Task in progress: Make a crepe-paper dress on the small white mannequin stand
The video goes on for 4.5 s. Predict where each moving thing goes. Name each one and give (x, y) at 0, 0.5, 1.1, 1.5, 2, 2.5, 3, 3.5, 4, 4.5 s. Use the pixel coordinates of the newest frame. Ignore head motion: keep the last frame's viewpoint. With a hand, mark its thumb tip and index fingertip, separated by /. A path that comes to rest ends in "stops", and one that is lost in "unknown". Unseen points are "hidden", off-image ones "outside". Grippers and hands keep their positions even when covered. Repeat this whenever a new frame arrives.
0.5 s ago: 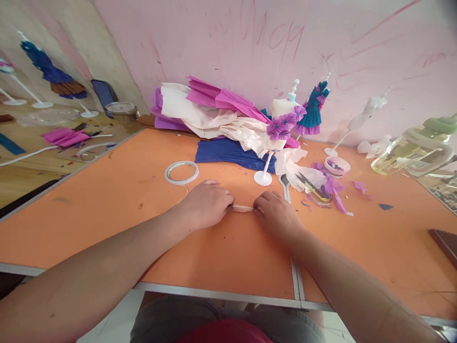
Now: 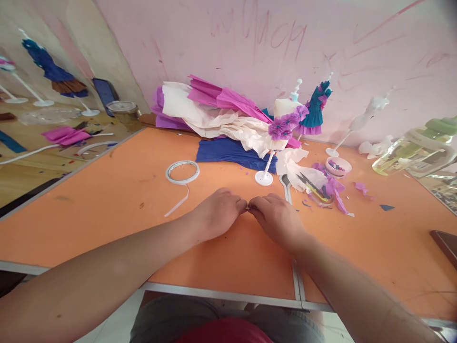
small cream crepe-paper piece: (247, 207) (249, 196) (242, 182) (245, 183) (248, 187) (252, 192) (253, 196) (251, 201) (244, 192) (222, 171)
yellow-handled scissors: (314, 189) (308, 181) (333, 163) (255, 195) (256, 195) (255, 196) (262, 193) (272, 195) (262, 206) (244, 232)
left hand: (241, 208)/(241, 215) (245, 199)/(239, 211) (243, 183)/(242, 198) (244, 183)/(245, 198) (247, 187)/(250, 202) (250, 193)/(251, 208) (252, 197)/(250, 212) (254, 202)/(252, 217) (248, 186)/(255, 208) (231, 177)/(230, 180)
right hand: (253, 208)/(252, 211) (311, 176)/(308, 176) (331, 168)/(331, 165) (261, 197)/(256, 210) (259, 198)/(258, 211) (257, 197)/(257, 210) (255, 199)/(255, 204) (257, 201)/(259, 206) (261, 208)/(256, 206) (246, 230)/(239, 222)

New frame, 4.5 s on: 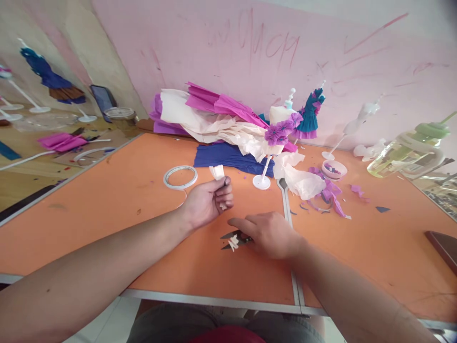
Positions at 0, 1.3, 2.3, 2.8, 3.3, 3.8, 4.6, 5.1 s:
small cream crepe-paper piece: (218, 176) (249, 197) (248, 200) (244, 196) (238, 210) (241, 212) (243, 214) (239, 215)
yellow-handled scissors: (241, 237) (256, 206) (255, 204) (271, 195) (291, 202) (303, 211) stops
left hand: (228, 182)/(227, 185) (248, 198)/(243, 209) (250, 202)/(244, 214) (246, 199)/(247, 206) (247, 209)/(249, 219) (247, 208)/(247, 225) (248, 223)/(246, 228) (235, 203)/(236, 200)
right hand: (244, 235)/(237, 226) (253, 207)/(255, 219) (251, 206)/(256, 215) (266, 198)/(273, 198) (292, 205)/(298, 204) (266, 204)/(266, 211) (283, 199)/(271, 182) (256, 214)/(250, 216)

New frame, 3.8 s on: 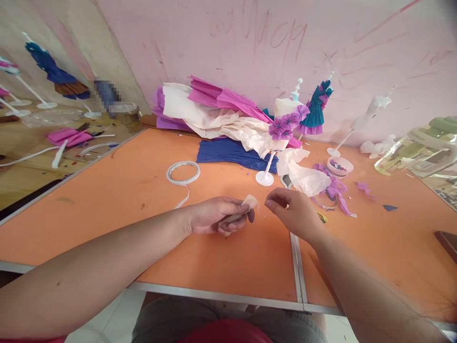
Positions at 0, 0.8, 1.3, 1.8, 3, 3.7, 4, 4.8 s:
small cream crepe-paper piece: (243, 208) (246, 210) (242, 211) (246, 218) (247, 207) (246, 209) (245, 212) (245, 203)
left hand: (251, 204)/(250, 221) (251, 220)/(249, 224) (238, 199)/(239, 196) (242, 225)/(243, 216) (242, 214)/(242, 214) unknown
right hand: (270, 200)/(269, 208) (287, 196)/(275, 178) (259, 210)/(253, 212) (258, 219)/(255, 217) (257, 219)/(254, 219) (255, 215)/(253, 217) (255, 215)/(253, 216) (261, 203)/(258, 207)

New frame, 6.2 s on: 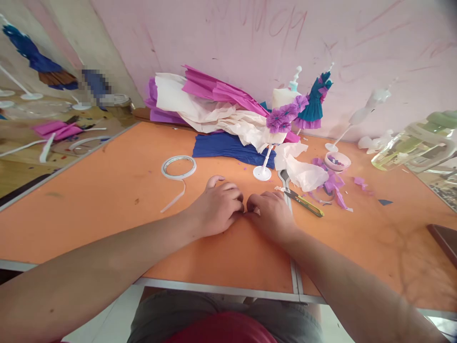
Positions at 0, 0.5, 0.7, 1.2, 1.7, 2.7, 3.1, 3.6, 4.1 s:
small cream crepe-paper piece: (245, 209) (245, 191) (246, 191) (259, 212) (257, 204) (260, 223) (253, 215) (253, 218) (252, 226)
left hand: (239, 210)/(241, 215) (232, 194)/(232, 197) (233, 195)/(231, 198) (246, 218)/(243, 218) (245, 210)/(244, 210) (246, 222)/(244, 223) (239, 207)/(239, 212) (236, 206)/(240, 210) (237, 211)/(236, 218)
right hand: (250, 212)/(250, 212) (283, 188)/(283, 185) (283, 188)/(281, 190) (261, 199)/(254, 201) (263, 203)/(256, 203) (261, 216)/(249, 207) (266, 211)/(251, 207) (260, 194)/(257, 195) (248, 218)/(245, 213)

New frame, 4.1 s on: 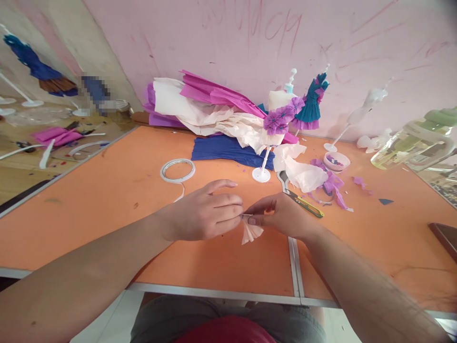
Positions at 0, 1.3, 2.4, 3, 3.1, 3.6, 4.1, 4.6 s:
small cream crepe-paper piece: (251, 229) (252, 196) (245, 205) (253, 189) (253, 189) (246, 203) stops
left hand: (235, 213)/(235, 221) (244, 199)/(242, 203) (244, 205)/(244, 206) (246, 199)/(244, 199) (245, 198)/(245, 202) (245, 204)/(244, 205) stops
right hand: (246, 220)/(244, 215) (243, 200)/(246, 201) (244, 208)/(244, 207) (249, 199)/(250, 202) (248, 200)/(249, 202) (244, 207)/(244, 203) stops

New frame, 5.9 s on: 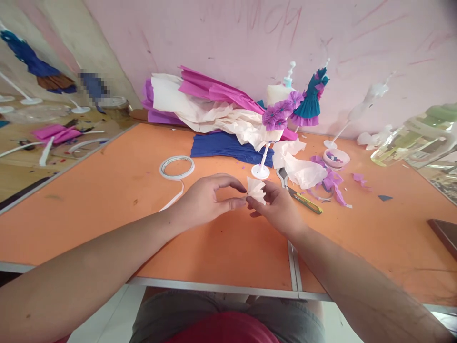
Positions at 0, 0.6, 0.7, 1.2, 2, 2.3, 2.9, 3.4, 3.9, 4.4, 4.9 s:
small cream crepe-paper piece: (254, 191) (247, 197) (248, 196) (246, 195) (246, 197) (242, 199) (246, 200) (242, 198) (242, 189) (246, 194) (251, 216)
left hand: (247, 199)/(245, 192) (246, 200)/(246, 201) (246, 195)/(247, 196) (248, 202)/(246, 200) (248, 208)/(247, 197) (247, 209)/(244, 201) (245, 203)/(249, 202) (246, 204)/(247, 207) (242, 192)/(243, 196) (244, 196)/(237, 203) (246, 215)/(238, 223)
right hand: (244, 200)/(247, 194) (245, 201)/(245, 199) (246, 199)/(245, 196) (245, 201)/(243, 197) (243, 203)/(246, 197) (244, 205)/(245, 205) (244, 203)/(252, 199) (252, 200)/(248, 185) (251, 194)/(250, 197) (249, 198)/(253, 195) (249, 199)/(257, 208)

